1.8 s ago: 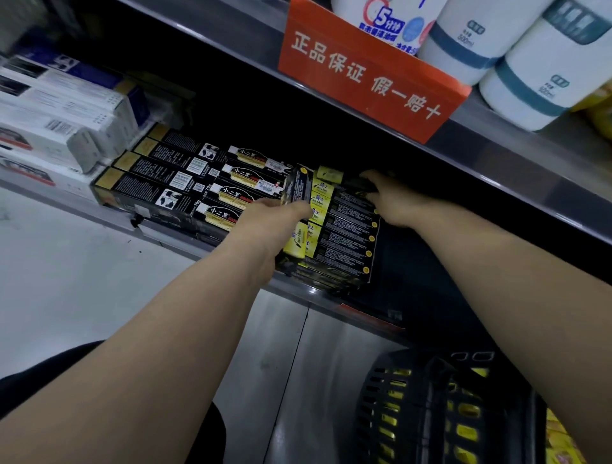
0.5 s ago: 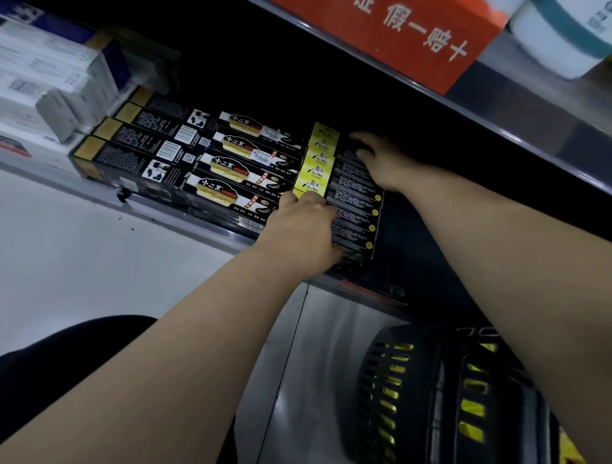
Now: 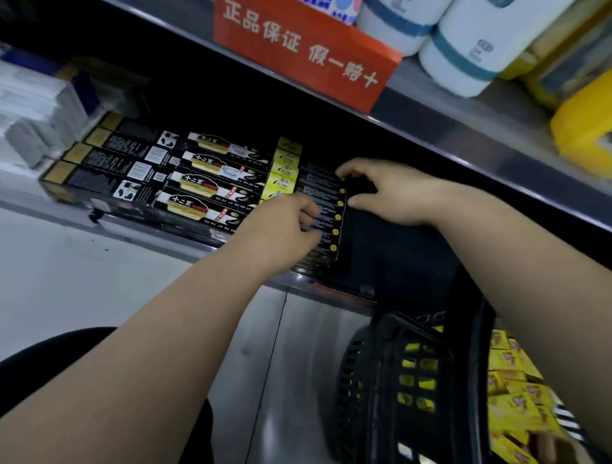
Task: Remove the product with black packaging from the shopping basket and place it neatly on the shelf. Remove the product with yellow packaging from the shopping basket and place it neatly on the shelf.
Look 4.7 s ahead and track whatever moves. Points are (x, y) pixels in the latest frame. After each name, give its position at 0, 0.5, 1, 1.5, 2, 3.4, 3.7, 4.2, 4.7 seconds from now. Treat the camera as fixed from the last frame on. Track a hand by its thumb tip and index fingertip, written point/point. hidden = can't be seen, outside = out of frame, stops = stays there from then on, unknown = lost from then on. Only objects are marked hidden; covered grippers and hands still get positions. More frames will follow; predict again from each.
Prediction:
yellow box with red end: hidden hidden outside outside outside outside (583, 460) outside (571, 441)
yellow box with red end: hidden hidden (487, 361) (487, 361) (487, 361) hidden hidden hidden (470, 354)
left hand: (322, 228)/(324, 209) (549, 383)/(553, 360) outside (543, 453)/(539, 433) outside outside outside/(566, 417) outside outside/(557, 400)
right hand: (345, 197)/(333, 167) (517, 381)/(510, 347) outside/(523, 461) outside outside outside outside outside (459, 416)/(441, 365)

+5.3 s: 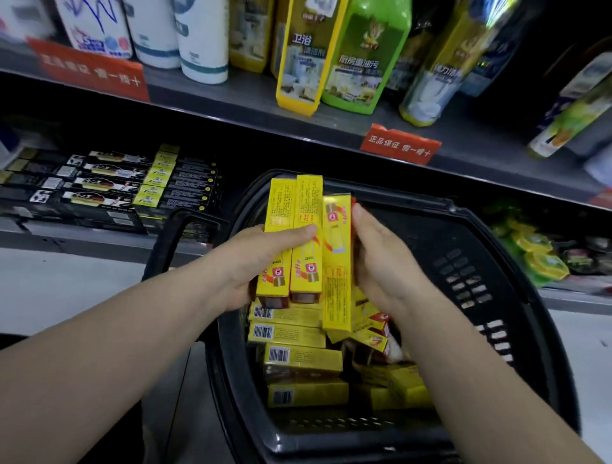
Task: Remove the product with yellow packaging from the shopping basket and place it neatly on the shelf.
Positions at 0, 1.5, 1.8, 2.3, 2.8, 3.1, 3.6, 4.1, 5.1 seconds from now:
yellow box with red end: (277, 241) (166, 215) (137, 189) (135, 188) (163, 184) (185, 191) (166, 181) (186, 188) (248, 211)
yellow box with red end: (307, 238) (192, 211) (159, 192) (155, 184) (183, 181) (203, 189) (265, 204) (241, 219) (248, 220)
yellow box with red end: (337, 263) (257, 193) (254, 218) (242, 233) stops
left hand: (318, 239)/(318, 247) (204, 205)/(202, 217) (169, 199)/(166, 205) (156, 190)/(170, 195) (184, 181)/(195, 183) (203, 191)/(209, 188) (183, 178)/(188, 174) (199, 184)/(194, 183) (198, 211)/(195, 188)
right hand: (348, 206)/(323, 206) (236, 171)/(240, 183) (240, 223)/(245, 216) (229, 237)/(230, 218) (234, 240)/(234, 207) (209, 209)/(207, 154) (279, 207)/(279, 196) (260, 238)/(259, 203) (253, 217)/(255, 203)

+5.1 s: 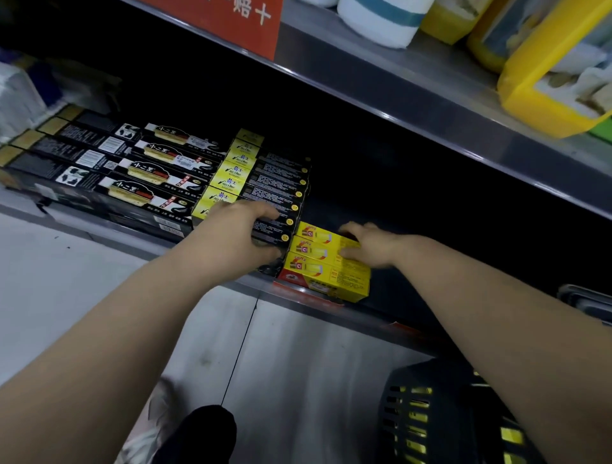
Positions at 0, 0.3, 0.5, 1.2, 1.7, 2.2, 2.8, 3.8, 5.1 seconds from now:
yellow box with red end: (330, 239) (345, 246) stops
yellow box with red end: hidden hidden hidden (535, 400) outside outside outside outside (325, 290)
yellow box with red end: hidden hidden hidden hidden hidden (571, 439) outside outside (351, 279)
yellow box with red end: hidden hidden hidden hidden hidden hidden hidden outside (401, 244)
left hand: (283, 246)/(282, 206) (352, 260)/(362, 228) (497, 321)/(512, 285) outside outside outside outside outside (361, 268)/(346, 272)
right hand: (337, 251)/(339, 228) (363, 247)/(362, 217) (461, 271)/(445, 253) (522, 410)/(516, 354) outside (583, 454)/outside outside outside (390, 242)/(399, 243)

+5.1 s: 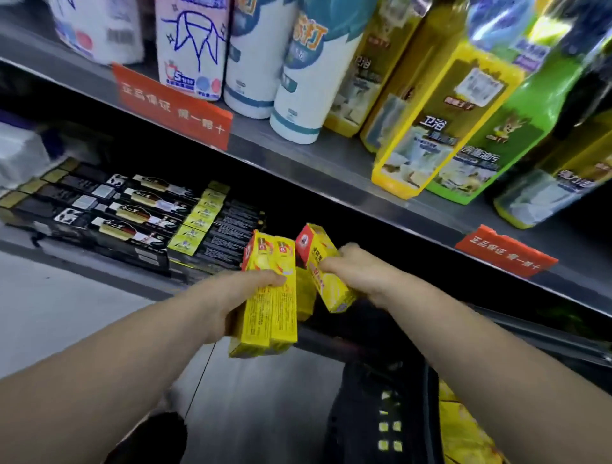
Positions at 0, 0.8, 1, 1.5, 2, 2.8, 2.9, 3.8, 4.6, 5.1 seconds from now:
yellow box with red end: (255, 294) (270, 307) (279, 284) (280, 302) (293, 295) (308, 224) (302, 232) (296, 239) stops
yellow box with red end: (283, 292) (291, 301) (300, 277) (309, 235) (289, 249) stops
yellow box with red end: (325, 268) (281, 253) (284, 255) (291, 259) stops
yellow box with red end: hidden hidden hidden hidden hidden hidden hidden (501, 418) (455, 394) (572, 462)
left hand: (289, 283)/(283, 288) (290, 300)/(291, 298) (298, 274)/(297, 274) (293, 283)/(294, 286) (301, 280)/(299, 287) (291, 307)/(288, 281) (291, 309)/(288, 282) (422, 338)/(430, 316) outside/(509, 461) outside/(502, 418)
right hand: (317, 266)/(325, 268) (308, 265)/(306, 252) (314, 275)/(299, 273) (312, 242)/(315, 229) (302, 260)/(294, 240) (314, 227)/(315, 216) (309, 233)/(306, 220) (452, 327)/(448, 316) (473, 409)/(465, 367) (581, 461)/(559, 417)

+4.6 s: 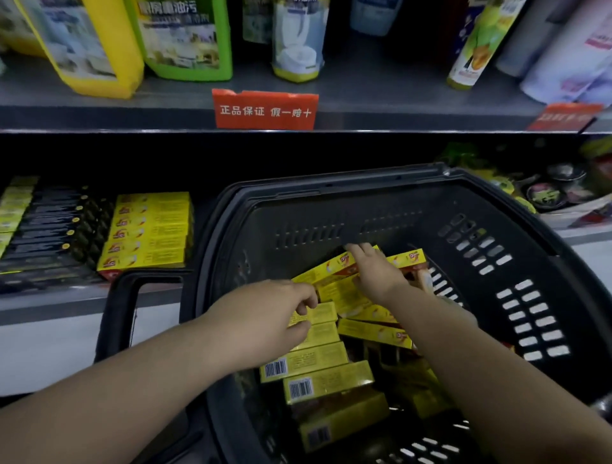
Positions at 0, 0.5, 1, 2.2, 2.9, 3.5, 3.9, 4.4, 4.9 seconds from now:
yellow box with red end: (333, 268) (337, 273) (307, 293) (304, 301) (302, 274) (246, 261) (105, 263) outside outside
yellow box with red end: hidden hidden (368, 286) (333, 311) (341, 276) (296, 253) (170, 256) outside outside
yellow box with red end: hidden hidden hidden (384, 313) (377, 251) (333, 270) (232, 240) (95, 217) (133, 254)
left hand: (319, 318)/(329, 299) (347, 307)/(328, 267) (335, 285)/(323, 282) (338, 301)/(324, 286) (340, 268)/(335, 265) (289, 225)/(298, 247) (157, 220)/(177, 238) outside/(12, 251) outside/(3, 255)
right hand: (361, 273)/(347, 241) (360, 268)/(341, 240) (384, 276)/(395, 265) (407, 334)/(407, 309) (368, 184)/(339, 205) (298, 173)/(306, 199) (214, 251)/(219, 231) (91, 227)/(112, 212) (130, 265)/(141, 238)

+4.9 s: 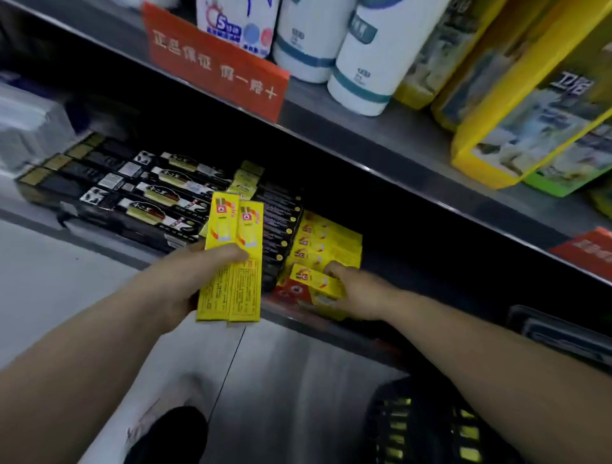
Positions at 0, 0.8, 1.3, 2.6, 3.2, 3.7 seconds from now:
yellow box with red end: (218, 256) (275, 253) (266, 268) (332, 250) (339, 253) (339, 253)
yellow box with red end: (247, 261) (304, 246) (325, 257) (341, 269) stops
yellow box with red end: (320, 289) (333, 287) stops
left hand: (248, 255)/(247, 252) (298, 246)/(300, 240) (285, 256)/(278, 254) (309, 284)/(325, 249) (336, 287)/(350, 246) outside
right hand: (314, 299)/(322, 271) (288, 283)/(295, 232) (332, 264)/(328, 243) (340, 261)/(337, 238) (368, 260)/(366, 236) outside

